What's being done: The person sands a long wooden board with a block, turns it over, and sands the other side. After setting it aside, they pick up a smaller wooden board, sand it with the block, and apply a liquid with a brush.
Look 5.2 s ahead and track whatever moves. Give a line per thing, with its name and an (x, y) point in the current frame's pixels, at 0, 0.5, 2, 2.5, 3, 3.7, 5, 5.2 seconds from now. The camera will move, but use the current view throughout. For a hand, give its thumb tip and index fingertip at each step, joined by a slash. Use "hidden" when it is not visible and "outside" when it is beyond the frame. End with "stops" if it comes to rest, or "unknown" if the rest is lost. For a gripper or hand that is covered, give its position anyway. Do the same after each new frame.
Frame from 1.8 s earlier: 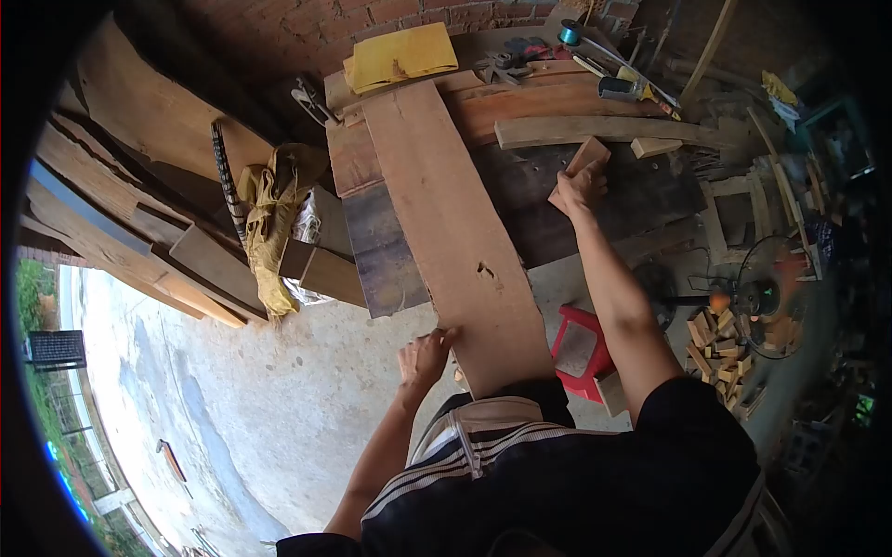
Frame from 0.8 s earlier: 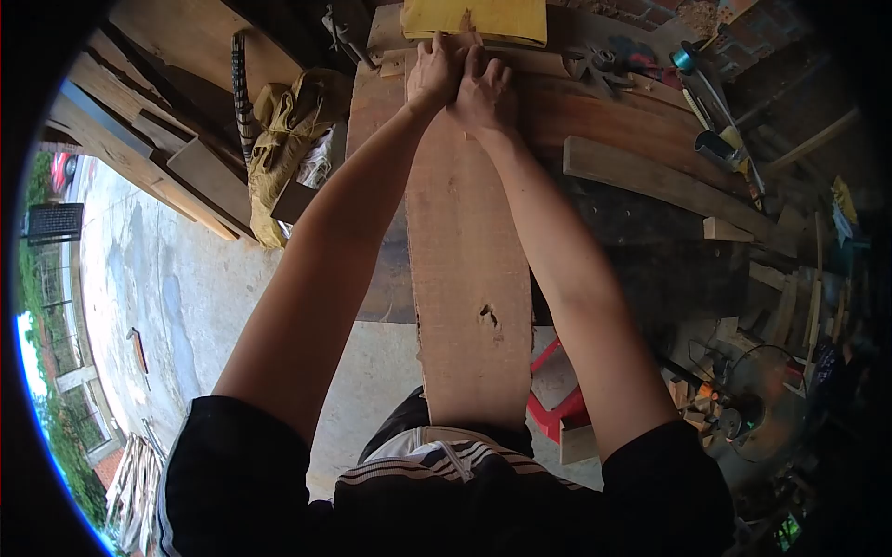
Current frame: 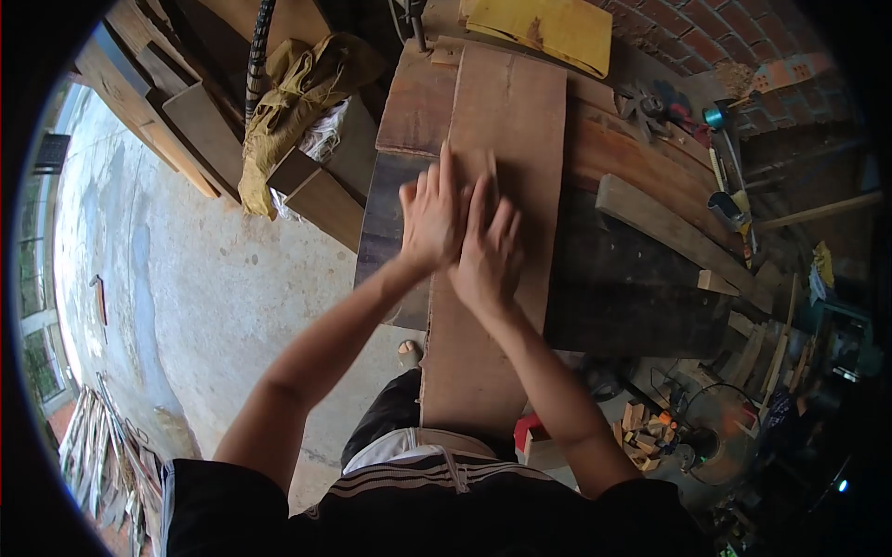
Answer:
wooden sanding block: (471, 202) (475, 116) (504, 340) (543, 94) (479, 396) (475, 92) (498, 219) (499, 372)
left hand: (472, 194)/(439, 144) (476, 103)/(444, 67) (500, 346)/(480, 299) (545, 62)/(523, 38) (476, 396)/(461, 357) (475, 58)/(464, 32) (498, 204)/(479, 159) (493, 366)/(485, 325)
right hand: (458, 235)/(489, 178) (463, 139)/(495, 93) (495, 360)/(524, 331) (533, 87)/(567, 53) (469, 423)/(491, 391) (453, 95)/(492, 52) (485, 256)/(516, 198) (480, 399)/(510, 364)

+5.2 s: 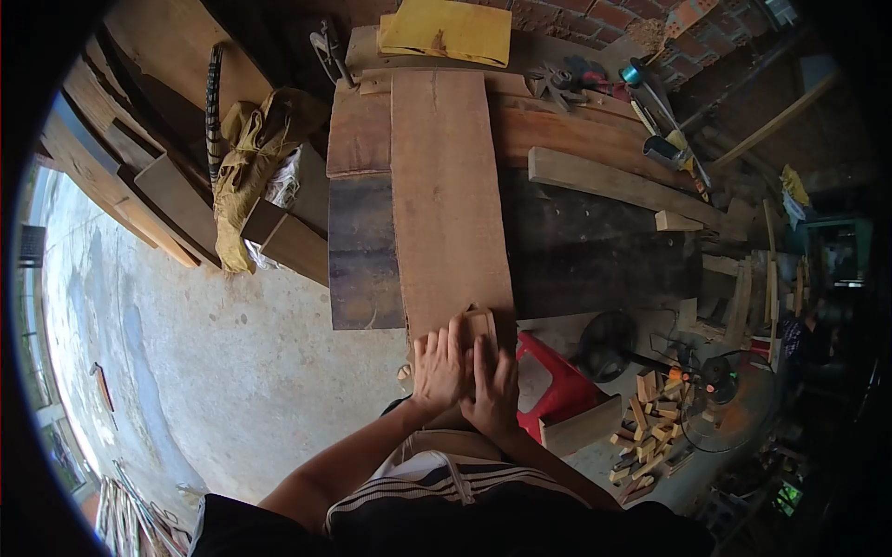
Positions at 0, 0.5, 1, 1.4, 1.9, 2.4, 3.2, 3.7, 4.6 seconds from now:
wooden sanding block: (477, 345) (477, 110) (490, 343) (463, 229) (439, 152) (453, 261) (455, 359) (456, 103) (435, 228)
left hand: (470, 342)/(452, 304) (474, 86)/(461, 63) (487, 340)/(470, 303) (456, 222)/(436, 186) (432, 137)/(413, 109) (443, 256)/(427, 222) (447, 364)/(426, 331) (449, 87)/(440, 62) (423, 219)/(404, 187)
right hand: (467, 378)/(482, 332) (464, 119)/(478, 74) (478, 372)/(499, 333) (455, 270)/(464, 208) (430, 174)/(439, 123) (448, 299)/(451, 243) (452, 398)/(454, 353) (444, 119)/(457, 75) (428, 262)/(432, 205)

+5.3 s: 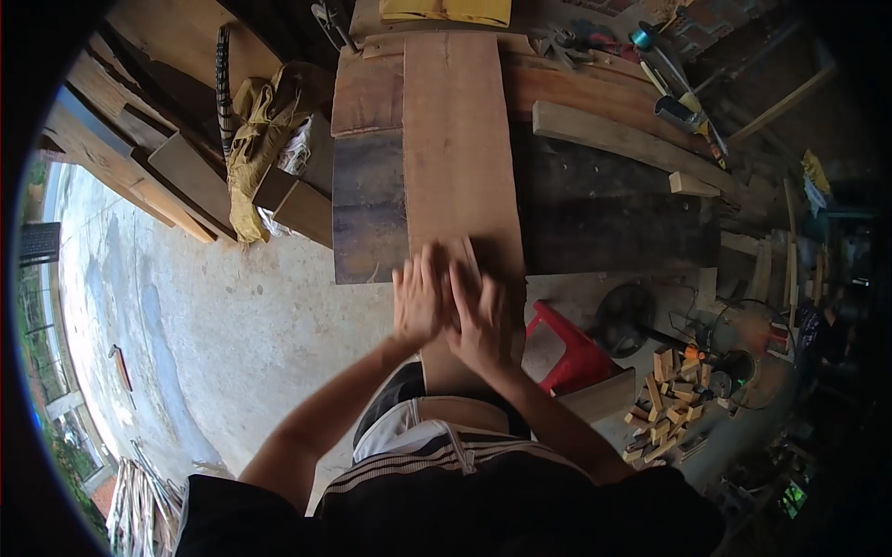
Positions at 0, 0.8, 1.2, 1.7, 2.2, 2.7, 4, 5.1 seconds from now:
wooden sanding block: (457, 281) (475, 65) (484, 323) (448, 115) (454, 269) (420, 113) (417, 60) (439, 62)
left hand: (449, 276)/(429, 242) (469, 42)/(452, 24) (473, 325)/(457, 286) (441, 78)/(426, 56) (476, 314)/(449, 257) (427, 97)/(401, 71) (421, 42)/(397, 24) (447, 65)/(427, 45)
right hand: (453, 318)/(458, 266) (464, 66)/(476, 31) (473, 354)/(484, 312) (438, 111)/(454, 70) (449, 293)/(449, 255) (393, 95)/(421, 72) (397, 64)/(407, 31) (412, 65)/(433, 44)

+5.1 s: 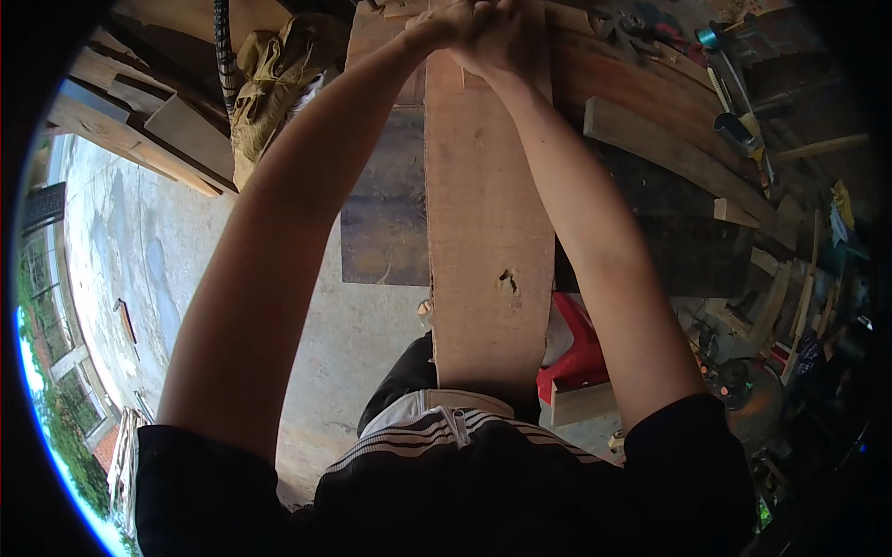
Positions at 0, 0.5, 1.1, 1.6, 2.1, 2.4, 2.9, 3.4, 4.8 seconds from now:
wooden sanding block: (479, 31) (504, 328) (536, 39) (521, 288) (508, 115) (479, 55) (547, 335) (632, 231) (632, 231)
long wooden board with a knot hole: (485, 195) (485, 195) (485, 195) (485, 195) (485, 195) (485, 195) (485, 195) (496, 200) (337, 377)
left hand: (488, 34)/(464, 7) (509, 362)/(488, 306) (551, 25)/outside (525, 325)/(503, 257) (508, 114)/(478, 56) (493, 42)/outside (477, 366)/(452, 318) (468, 351)/(465, 338) (326, 444)/(345, 425)
right hand: (445, 32)/(474, 8) (481, 357)/(513, 325) (511, 37)/(535, 27) (494, 318)/(527, 281) (479, 135)/(500, 102) (462, 64)/(485, 42) (529, 350)/(565, 320) (544, 334)/(563, 313) (364, 420)/(376, 408)

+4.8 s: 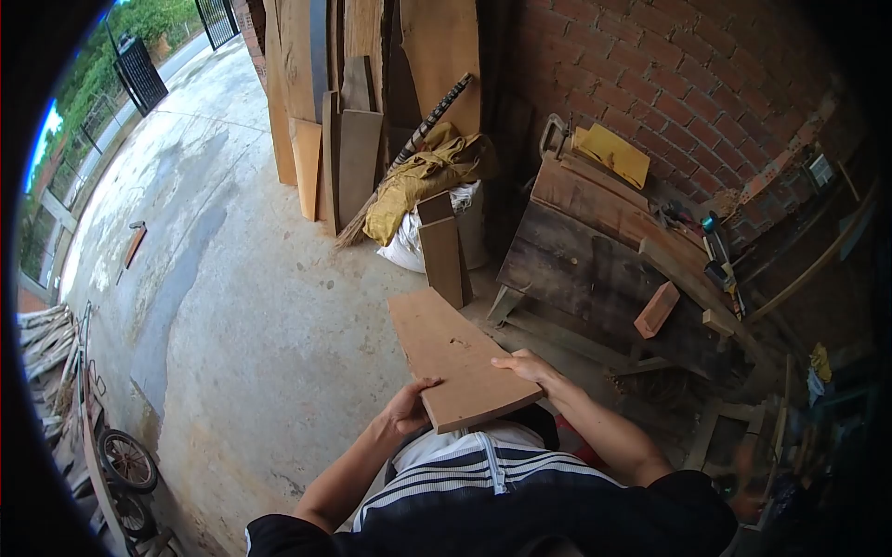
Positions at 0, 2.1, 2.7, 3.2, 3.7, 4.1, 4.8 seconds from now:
long wooden board with a knot hole: (449, 348) (460, 198) (471, 203) stops
left hand: (436, 378)/(450, 379) (453, 198)/(454, 193) (411, 263)/(412, 272) (506, 309)/(507, 307) (284, 357)/(286, 356) (267, 403)/(271, 406) (230, 272)/(234, 274)
right hand: (491, 361)/(491, 368) (452, 195)/(454, 195) (519, 281)/(517, 270) (544, 295)/(553, 276) (513, 291)/(527, 276) (393, 267)/(392, 251) (306, 209)/(307, 212)

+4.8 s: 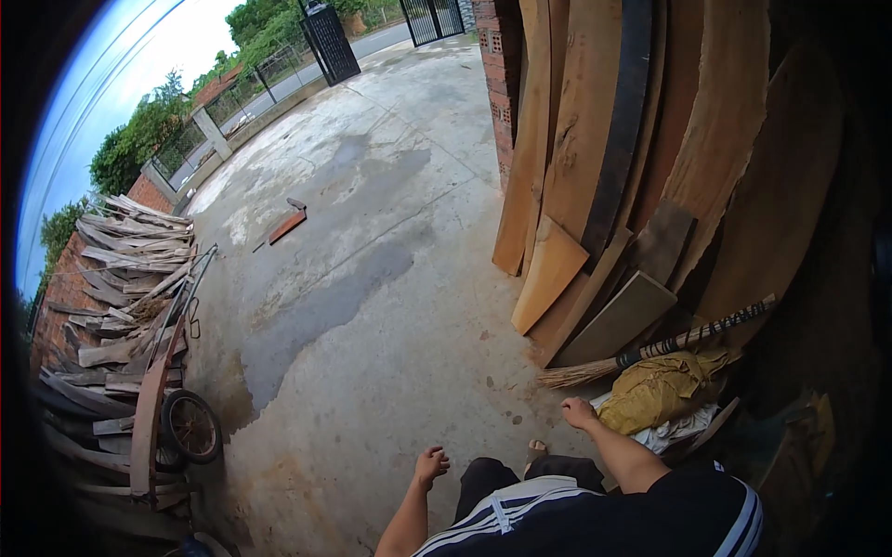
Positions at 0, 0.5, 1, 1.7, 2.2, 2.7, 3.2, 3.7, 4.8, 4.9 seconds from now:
smaller tapered orange wooden board: (549, 272) (549, 272) (549, 272) (534, 284) (513, 296) (489, 335) (430, 402) (449, 535) outside outside
left hand: (442, 452)/(443, 448) (408, 355)/(411, 352) (403, 313)/(405, 316) (438, 238)/(438, 242) (416, 253)/(418, 258) (402, 249)/(406, 253) (428, 327)/(430, 328) (470, 490)/(472, 505) outside outside
right hand: (564, 410)/(561, 406) (527, 358)/(527, 359) (532, 283)/(536, 285) (535, 245)/(543, 247) (505, 264)/(511, 268) (465, 307)/(477, 317) (370, 397)/(383, 406) outside outside outside

